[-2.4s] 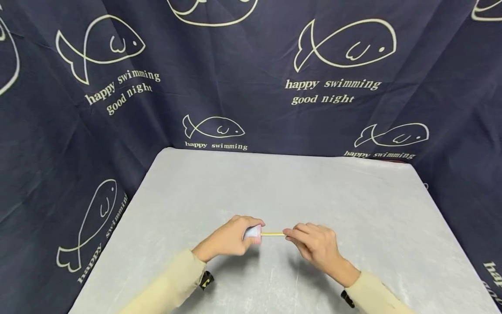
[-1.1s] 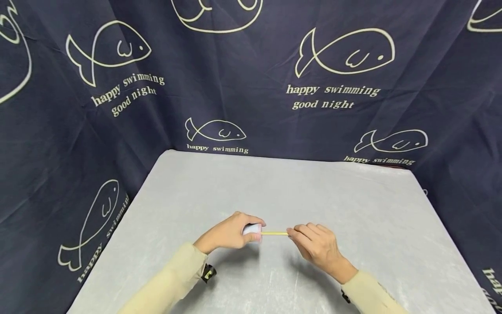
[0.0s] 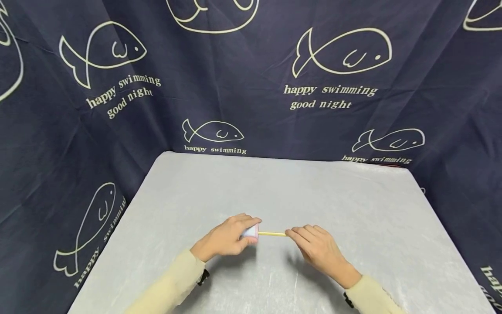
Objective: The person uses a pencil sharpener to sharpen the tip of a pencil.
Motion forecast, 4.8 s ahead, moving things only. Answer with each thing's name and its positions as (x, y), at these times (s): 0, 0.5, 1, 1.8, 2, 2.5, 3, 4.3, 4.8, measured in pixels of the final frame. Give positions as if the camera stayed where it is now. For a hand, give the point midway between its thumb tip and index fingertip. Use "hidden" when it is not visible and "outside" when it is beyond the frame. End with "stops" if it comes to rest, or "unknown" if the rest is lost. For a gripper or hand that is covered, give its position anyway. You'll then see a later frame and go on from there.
light blue and pink pencil sharpener: (250, 232) (252, 234) (259, 246) (252, 232) (251, 234) (258, 238) (258, 245) (257, 240) (254, 223)
yellow pencil: (278, 235) (279, 236) (283, 246) (278, 234) (277, 238) (282, 237) (281, 245) (282, 241) (282, 227)
left hand: (265, 232) (268, 235) (272, 243) (266, 231) (265, 235) (271, 236) (270, 241) (270, 239) (268, 224)
right hand: (294, 234) (293, 237) (294, 248) (295, 235) (293, 237) (291, 239) (291, 250) (293, 244) (297, 228)

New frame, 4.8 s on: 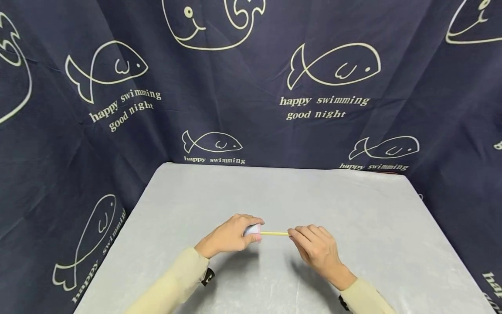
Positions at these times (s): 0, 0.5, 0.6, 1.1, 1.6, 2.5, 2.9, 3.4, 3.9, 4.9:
light blue and pink pencil sharpener: (253, 231) (259, 245) (260, 249) (254, 235) (254, 239) (252, 246) (248, 241) (256, 247) (259, 249) (255, 243)
yellow pencil: (279, 234) (282, 244) (284, 247) (282, 237) (283, 243) (276, 245) (275, 244) (281, 248) (283, 250) (281, 244)
left hand: (267, 232) (272, 243) (273, 248) (269, 235) (271, 241) (264, 244) (265, 242) (270, 247) (272, 248) (271, 244)
right hand: (295, 235) (292, 248) (294, 252) (300, 238) (299, 243) (288, 252) (291, 244) (290, 252) (295, 254) (290, 244)

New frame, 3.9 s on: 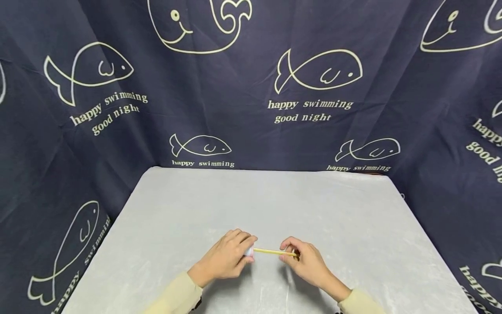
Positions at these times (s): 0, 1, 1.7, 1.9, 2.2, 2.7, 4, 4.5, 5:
light blue and pink pencil sharpener: (249, 251) (245, 245) (248, 247) (244, 239) (237, 238) (249, 253) (242, 247) (244, 248) (238, 241)
yellow pencil: (273, 252) (271, 246) (273, 246) (270, 239) (266, 235) (273, 253) (269, 249) (269, 249) (264, 241)
left hand: (262, 251) (261, 246) (261, 245) (258, 238) (255, 234) (264, 253) (258, 247) (257, 245) (255, 239)
right hand: (284, 256) (280, 246) (288, 250) (288, 237) (285, 235) (281, 255) (279, 249) (280, 252) (278, 241)

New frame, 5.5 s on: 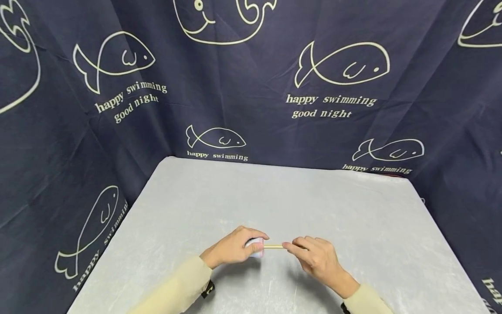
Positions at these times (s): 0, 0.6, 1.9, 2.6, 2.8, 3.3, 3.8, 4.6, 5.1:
light blue and pink pencil sharpener: (255, 246) (262, 247) (261, 228) (260, 238) (258, 230) (256, 234) (263, 245) (254, 229) (258, 238)
yellow pencil: (280, 247) (285, 247) (287, 228) (285, 237) (284, 231) (284, 238) (286, 245) (282, 232) (282, 240)
left hand: (271, 242) (275, 244) (276, 227) (274, 237) (272, 231) (272, 236) (277, 243) (271, 233) (273, 239)
right hand: (290, 246) (293, 248) (304, 226) (297, 240) (300, 232) (300, 236) (296, 247) (301, 232) (291, 243)

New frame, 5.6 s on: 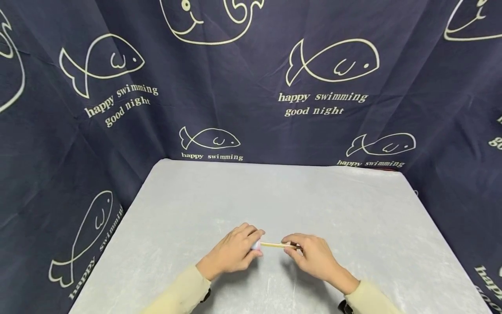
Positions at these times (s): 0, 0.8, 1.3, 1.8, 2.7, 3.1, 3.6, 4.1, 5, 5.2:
light blue and pink pencil sharpener: (256, 245) (248, 245) (256, 245) (254, 243) (257, 246) (257, 240) (251, 227) (256, 242) (252, 234) (256, 238)
yellow pencil: (279, 245) (276, 246) (281, 247) (278, 245) (281, 247) (282, 240) (277, 230) (279, 240) stops
left hand: (268, 243) (266, 244) (271, 247) (268, 242) (270, 246) (271, 239) (267, 229) (271, 239) (268, 238) (271, 240)
right hand: (288, 249) (291, 245) (290, 252) (290, 251) (289, 251) (292, 243) (292, 233) (289, 241) (292, 238) (293, 240)

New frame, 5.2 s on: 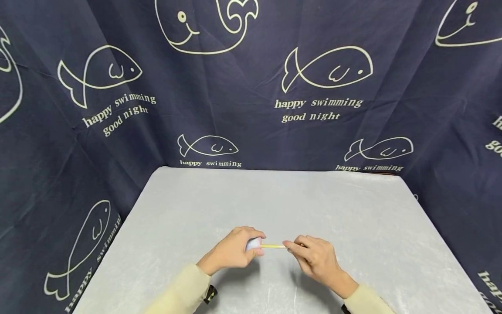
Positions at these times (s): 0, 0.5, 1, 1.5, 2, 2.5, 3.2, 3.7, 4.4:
light blue and pink pencil sharpener: (253, 245) (257, 254) (247, 241) (249, 246) (255, 264) (249, 238) (256, 262) (251, 247) (251, 248)
yellow pencil: (278, 246) (280, 252) (275, 244) (276, 249) (277, 265) (277, 243) (278, 260) (277, 248) (276, 249)
left hand: (269, 247) (272, 251) (263, 242) (266, 249) (268, 263) (266, 242) (271, 260) (266, 245) (267, 248)
right hand: (291, 247) (289, 254) (290, 245) (286, 249) (287, 269) (289, 245) (288, 265) (289, 254) (284, 247)

